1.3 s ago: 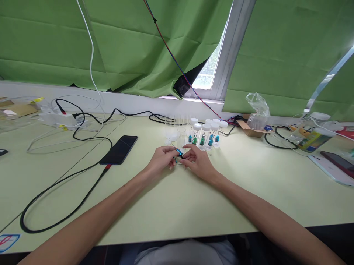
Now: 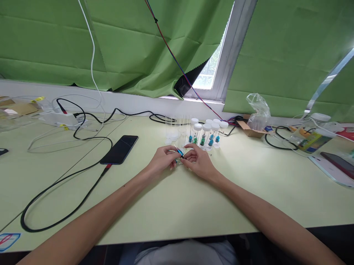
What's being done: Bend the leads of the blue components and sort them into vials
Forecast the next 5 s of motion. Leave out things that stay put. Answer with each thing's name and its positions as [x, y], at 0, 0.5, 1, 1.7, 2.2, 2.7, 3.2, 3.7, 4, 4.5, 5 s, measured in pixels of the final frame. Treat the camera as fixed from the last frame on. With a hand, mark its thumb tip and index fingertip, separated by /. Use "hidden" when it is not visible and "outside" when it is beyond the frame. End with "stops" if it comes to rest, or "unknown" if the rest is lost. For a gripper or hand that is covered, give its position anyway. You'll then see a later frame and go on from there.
left hand: [183, 155]/[181, 154] [183, 154]/[180, 153] [182, 152]/[179, 152] [181, 151]/[179, 151] [182, 150]/[179, 149] [183, 152]/[181, 147] stops
right hand: [181, 160]/[184, 149] [181, 160]/[185, 148] [181, 159]/[185, 148] [183, 153]/[187, 148] [185, 151]/[188, 148] [186, 150]/[186, 151] [185, 149]/[185, 152] [185, 150]/[184, 152] [185, 153]/[184, 150] [185, 151]/[182, 153] [186, 148]/[183, 155]

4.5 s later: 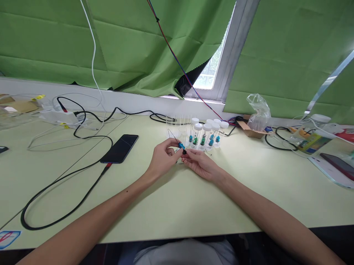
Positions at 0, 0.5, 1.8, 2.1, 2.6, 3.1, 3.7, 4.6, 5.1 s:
blue component with thin metal lead: [181, 146] [182, 147] [186, 151] [186, 151] [185, 151] [186, 151] [187, 152] [187, 153] [185, 150]
small black cylindrical piece: [185, 152] [186, 152] [189, 157] [188, 157] [188, 156] [189, 157] [189, 158] [190, 159] [188, 155]
left hand: [183, 150]/[181, 145] [184, 150]/[182, 146] [186, 156]/[187, 151] stops

